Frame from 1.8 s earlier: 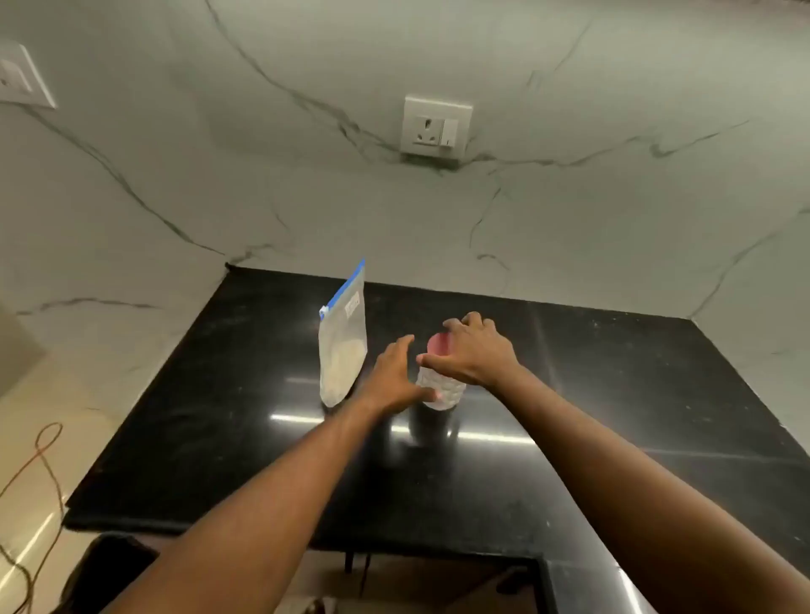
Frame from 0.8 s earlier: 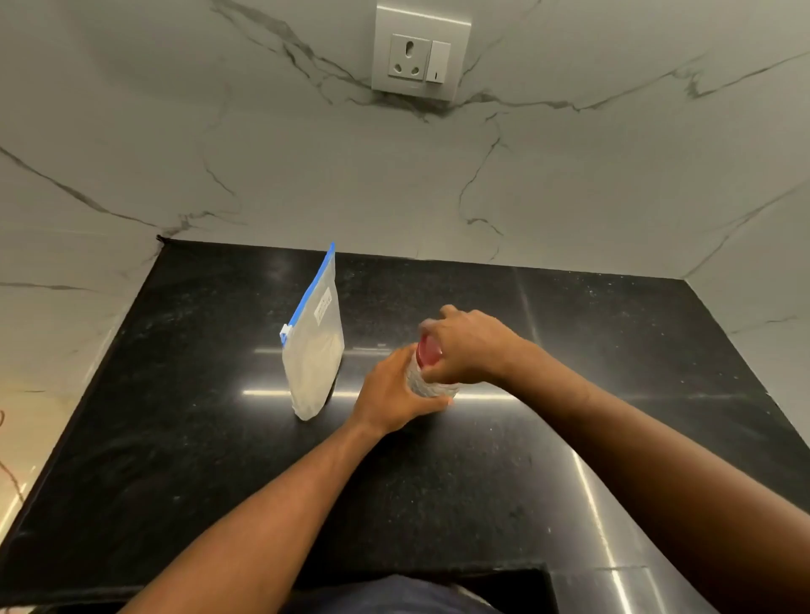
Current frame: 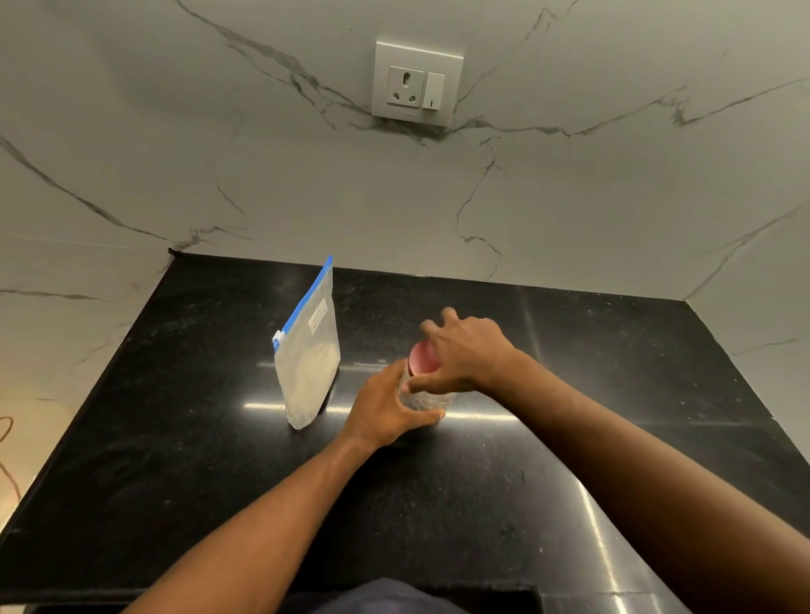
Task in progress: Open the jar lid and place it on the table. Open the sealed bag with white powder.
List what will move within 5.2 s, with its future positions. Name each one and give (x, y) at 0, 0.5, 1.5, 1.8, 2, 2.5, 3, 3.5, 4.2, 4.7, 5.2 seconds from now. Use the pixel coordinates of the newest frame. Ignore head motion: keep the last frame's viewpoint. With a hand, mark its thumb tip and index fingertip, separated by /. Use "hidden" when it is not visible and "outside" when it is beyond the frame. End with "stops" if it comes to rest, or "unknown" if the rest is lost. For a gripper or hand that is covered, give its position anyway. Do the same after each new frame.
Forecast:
red jar lid: (428, 358) (498, 331) (489, 393) stops
left hand: (445, 411)/(423, 367) (447, 412)/(422, 367) (341, 374)/(326, 364) (279, 357)/(261, 342) (272, 361)/(260, 350) (275, 370)/(267, 362) (262, 313)/(265, 310) (300, 320)/(305, 321) (304, 326)/(309, 331) (267, 297)/(265, 291) (348, 278)/(329, 298)
right hand: (409, 388)/(424, 328) (472, 353)/(506, 317) (343, 342)/(340, 317) (284, 345)/(249, 325) (280, 344)/(258, 337) (339, 277)/(324, 271) (332, 262)/(339, 265) (307, 301)/(303, 310) (320, 300)/(312, 319) (345, 308)/(345, 325) (325, 318)/(319, 326)

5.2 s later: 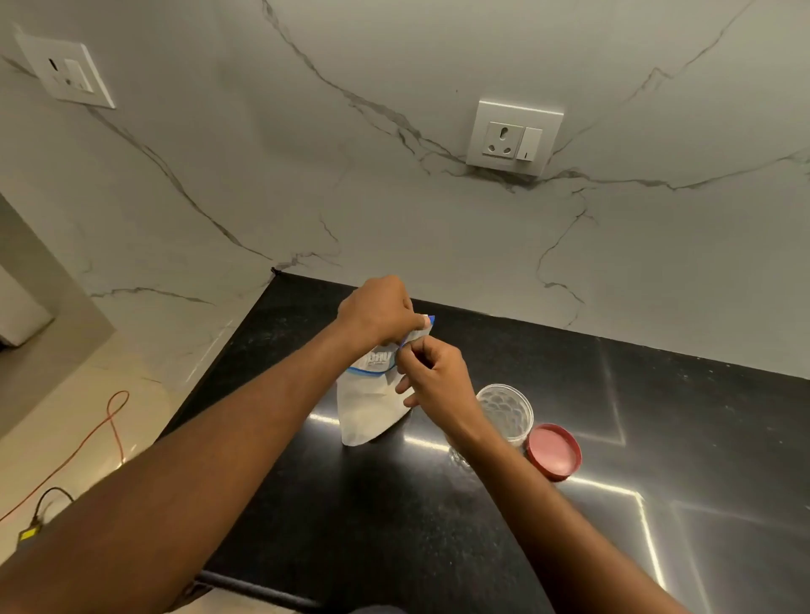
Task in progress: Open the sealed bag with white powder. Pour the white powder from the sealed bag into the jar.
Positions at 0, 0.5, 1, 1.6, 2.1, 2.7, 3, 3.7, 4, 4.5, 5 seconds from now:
clear zip bag with blue seal: (376, 389) (423, 339) (496, 317) (593, 352) (621, 366) (609, 388) (605, 387) (601, 392) (602, 385) (606, 386) (589, 393)
left hand: (426, 314)/(406, 332) (464, 278)/(452, 294) (557, 246)/(542, 258) (649, 288)/(643, 297) (645, 302)/(646, 313) (538, 338)/(550, 344) (534, 339)/(544, 344) (528, 336)/(541, 342) (521, 332)/(534, 338) (504, 334)/(516, 339) (489, 337)/(502, 341)
right hand: (401, 350)/(394, 357) (458, 339)/(465, 316) (543, 362)/(540, 352) (654, 394)/(623, 398) (701, 397)/(685, 395) (719, 380)/(725, 385) (702, 388)/(736, 378) (686, 376)/(710, 375) (694, 374)/(717, 360) (698, 357)/(704, 352) (665, 357)/(668, 350)

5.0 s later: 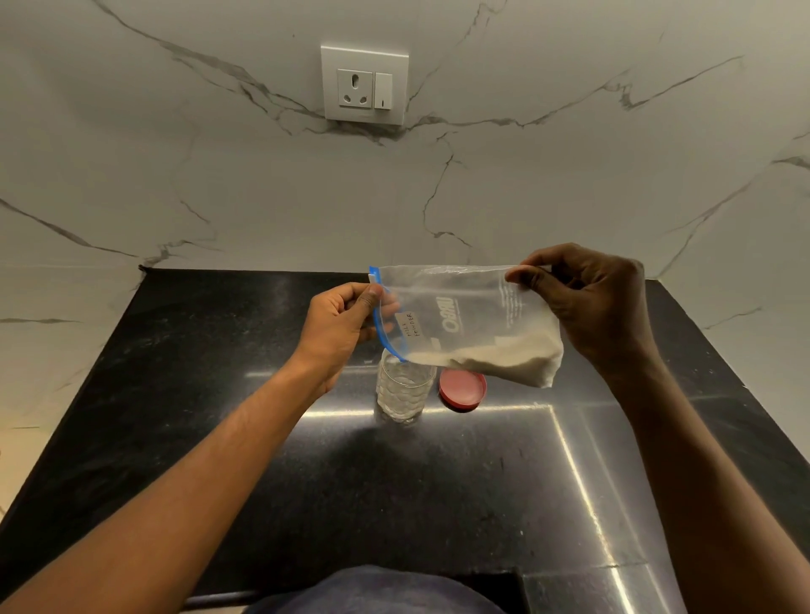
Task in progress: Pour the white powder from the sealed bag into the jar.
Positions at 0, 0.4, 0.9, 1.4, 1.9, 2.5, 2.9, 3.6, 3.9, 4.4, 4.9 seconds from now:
clear zip bag with blue seal: (468, 322) (460, 330) (454, 338) (453, 343) (462, 340) (460, 341) (450, 329) (442, 323) (435, 322) (437, 318) (439, 310)
left hand: (374, 290)/(387, 291) (371, 288)/(384, 289) (373, 287)/(386, 290) (375, 289)/(386, 294) (482, 301)/(481, 286) (481, 302)/(487, 301) (389, 288)/(360, 252) (364, 308)/(373, 312) (361, 315)/(370, 320) stops
right hand: (516, 273)/(520, 268) (495, 278)/(498, 272) (482, 287)/(488, 278) (476, 294)/(487, 283) (494, 294)/(500, 285) (498, 354)/(501, 344) (511, 334)/(507, 354) (499, 311)/(497, 327) (486, 312)/(490, 321) (487, 307)/(498, 324) (486, 292)/(520, 321)

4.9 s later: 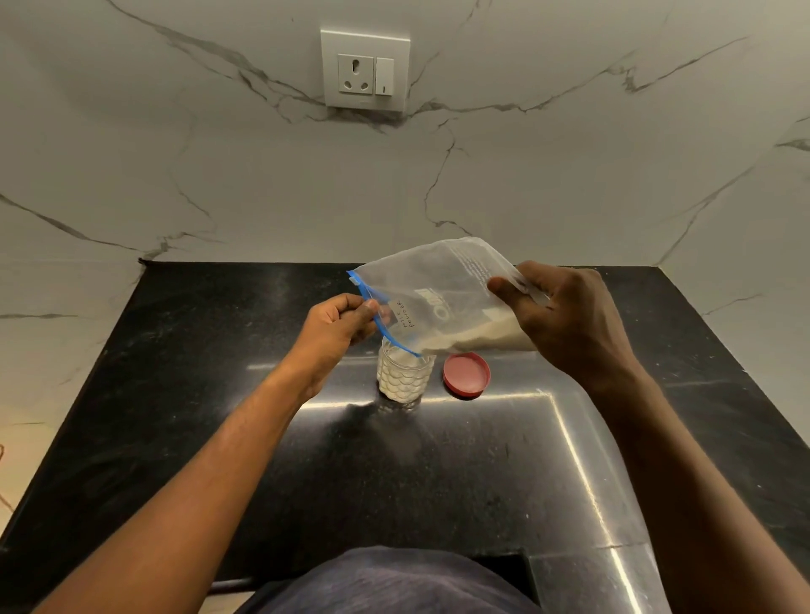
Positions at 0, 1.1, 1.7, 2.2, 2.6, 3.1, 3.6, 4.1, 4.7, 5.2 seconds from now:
clear zip bag with blue seal: (445, 299) (440, 299) (439, 298) (441, 298) (438, 297) (439, 294) (437, 301) (435, 305) (422, 298) (423, 283)
left hand: (370, 305)/(380, 306) (365, 310)/(375, 314) (364, 311)/(374, 314) (366, 311)/(375, 314) (366, 311)/(375, 314) (367, 311)/(376, 313) (363, 316)/(375, 314) (360, 317)/(371, 315) stops
right hand: (493, 280)/(528, 308) (485, 275)/(497, 287) (483, 272)/(496, 288) (487, 269)/(498, 282) (484, 270)/(494, 278) (482, 265)/(489, 269) (502, 322)/(509, 296) (489, 340)/(501, 311) (483, 296)/(489, 286) (494, 288)/(502, 286)

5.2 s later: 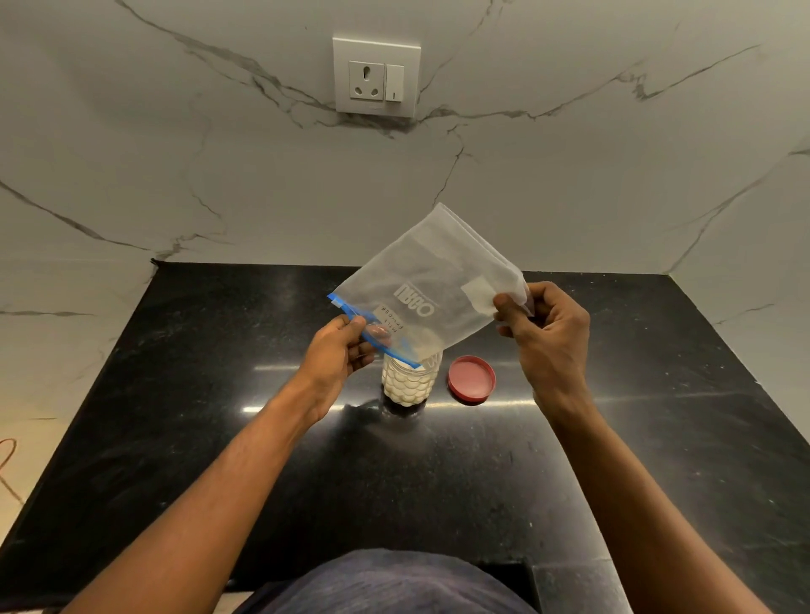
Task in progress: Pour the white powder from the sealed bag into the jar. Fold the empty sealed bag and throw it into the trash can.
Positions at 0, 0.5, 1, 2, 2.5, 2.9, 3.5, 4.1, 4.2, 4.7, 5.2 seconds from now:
clear zip bag with blue seal: (429, 287) (428, 280) (433, 288) (437, 287) (449, 280) (455, 294) (453, 304) (464, 303) (477, 290) (415, 301) (362, 324)
left hand: (360, 320)/(376, 319) (356, 322)/(375, 313) (361, 328)/(378, 324) (360, 324)/(377, 321) (365, 313)/(379, 311) (376, 313)/(390, 311) (373, 304)/(392, 306) (397, 307)/(401, 301) (401, 291)/(403, 282) (395, 223)/(399, 209) (357, 265)/(364, 255)
right hand: (500, 294)/(509, 292) (463, 326)/(483, 298) (454, 337)/(457, 321) (426, 340)/(442, 309) (492, 299)/(513, 268) (503, 292)/(511, 291) (462, 279)/(479, 269) (507, 266)/(512, 259) (530, 261)/(537, 259) (488, 318)/(478, 285) (425, 269)/(414, 254)

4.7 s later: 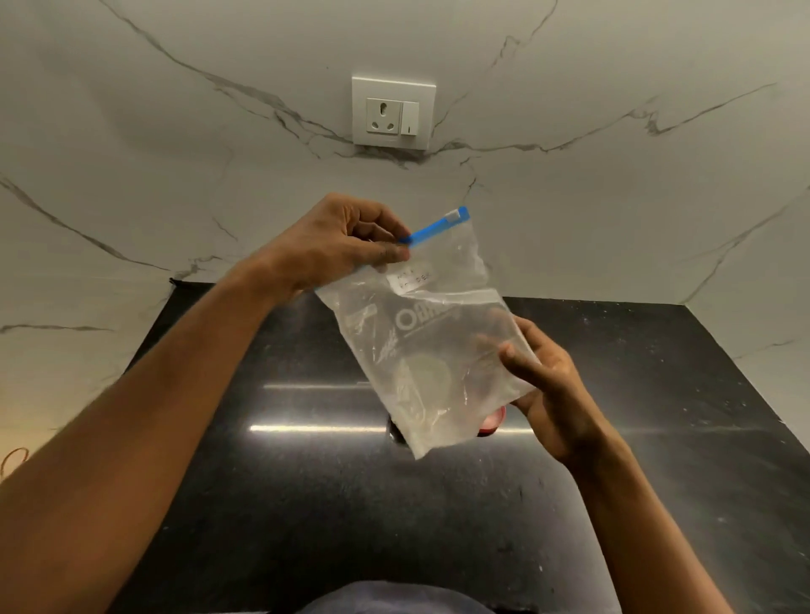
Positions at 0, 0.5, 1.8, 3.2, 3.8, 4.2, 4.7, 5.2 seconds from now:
clear zip bag with blue seal: (424, 333) (371, 354) (392, 359) (379, 323) (390, 320) (383, 301) (401, 326) (369, 352)
left hand: (406, 256)/(411, 242) (368, 296)/(375, 286) (359, 299)/(367, 301) (339, 340)/(345, 314) (345, 374)/(346, 320) (327, 331)/(341, 313) (349, 348)/(372, 339) (359, 345)/(366, 324)
right hand: (498, 353)/(488, 317) (435, 302)/(425, 286) (441, 287)/(434, 288) (428, 335)/(422, 318) (429, 343)/(424, 312) (452, 330)/(431, 310) (400, 321)/(410, 302) (383, 351)/(401, 296)

